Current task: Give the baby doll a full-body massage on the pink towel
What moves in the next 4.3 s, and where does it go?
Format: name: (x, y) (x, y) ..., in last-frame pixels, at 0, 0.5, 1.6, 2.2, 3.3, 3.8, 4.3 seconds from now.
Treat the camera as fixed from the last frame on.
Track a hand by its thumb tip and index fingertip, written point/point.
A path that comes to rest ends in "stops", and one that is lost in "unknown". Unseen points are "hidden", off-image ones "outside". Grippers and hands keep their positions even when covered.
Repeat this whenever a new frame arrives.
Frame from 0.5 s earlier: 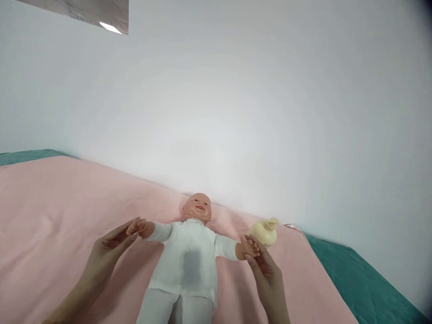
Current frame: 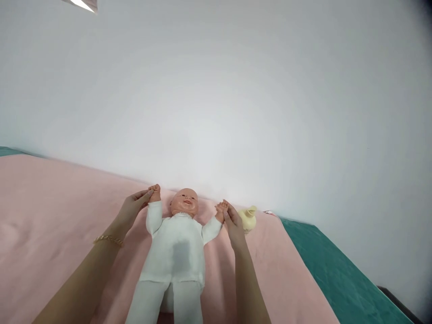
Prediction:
baby doll in white suit: (178, 255) (177, 251) (173, 248) (170, 248) (169, 248) (171, 246) (170, 244)
left hand: (155, 191)/(157, 190) (164, 192)/(160, 202) (109, 283)/(115, 275) (107, 276)/(108, 263) (116, 276)/(111, 265) (86, 268)/(95, 266) (86, 262)/(92, 269)
right hand: (225, 209)/(223, 201) (214, 205)/(210, 208) (207, 295)/(209, 273) (206, 296)/(208, 272) (209, 306)/(214, 273) (213, 297)/(216, 275) (230, 280)/(225, 271)

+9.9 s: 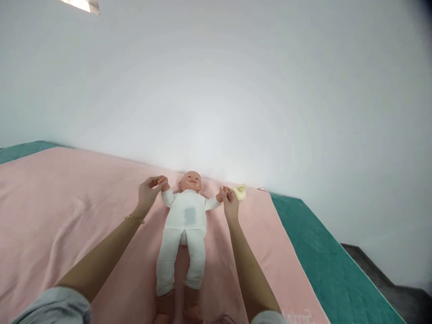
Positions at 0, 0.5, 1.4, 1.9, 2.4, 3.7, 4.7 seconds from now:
left hand: (165, 179)/(162, 178) (145, 226)/(141, 221) (151, 181)/(147, 180) (172, 176)/(171, 177) (165, 181)/(161, 179) (167, 186)/(158, 177) (170, 182)/(167, 179)
right hand: (223, 190)/(224, 187) (212, 239)/(215, 231) (221, 196)/(225, 193) unknown

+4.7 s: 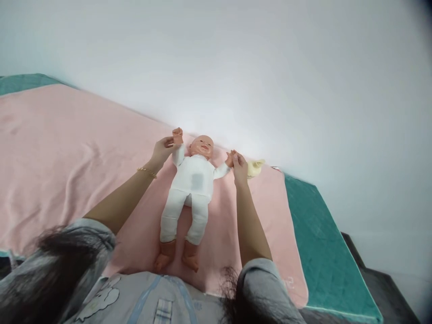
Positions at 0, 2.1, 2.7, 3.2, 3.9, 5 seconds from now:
left hand: (179, 144)/(177, 140) (181, 140)/(181, 143) (172, 143)/(172, 143) (160, 185)/(156, 175) (174, 140)/(172, 141) (172, 145)/(169, 143)
right hand: (235, 154)/(233, 153) (211, 142)/(210, 143) (231, 164)/(233, 161) (216, 204)/(224, 198) (234, 157)/(236, 155) (229, 159)/(232, 156)

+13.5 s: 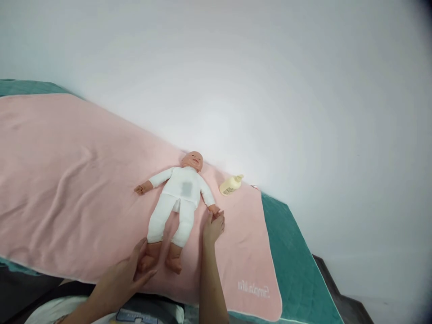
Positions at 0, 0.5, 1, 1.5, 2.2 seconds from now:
left hand: (151, 265)/(147, 240) (151, 257)/(143, 231) (141, 252)/(133, 235) (135, 257)/(130, 240) unknown

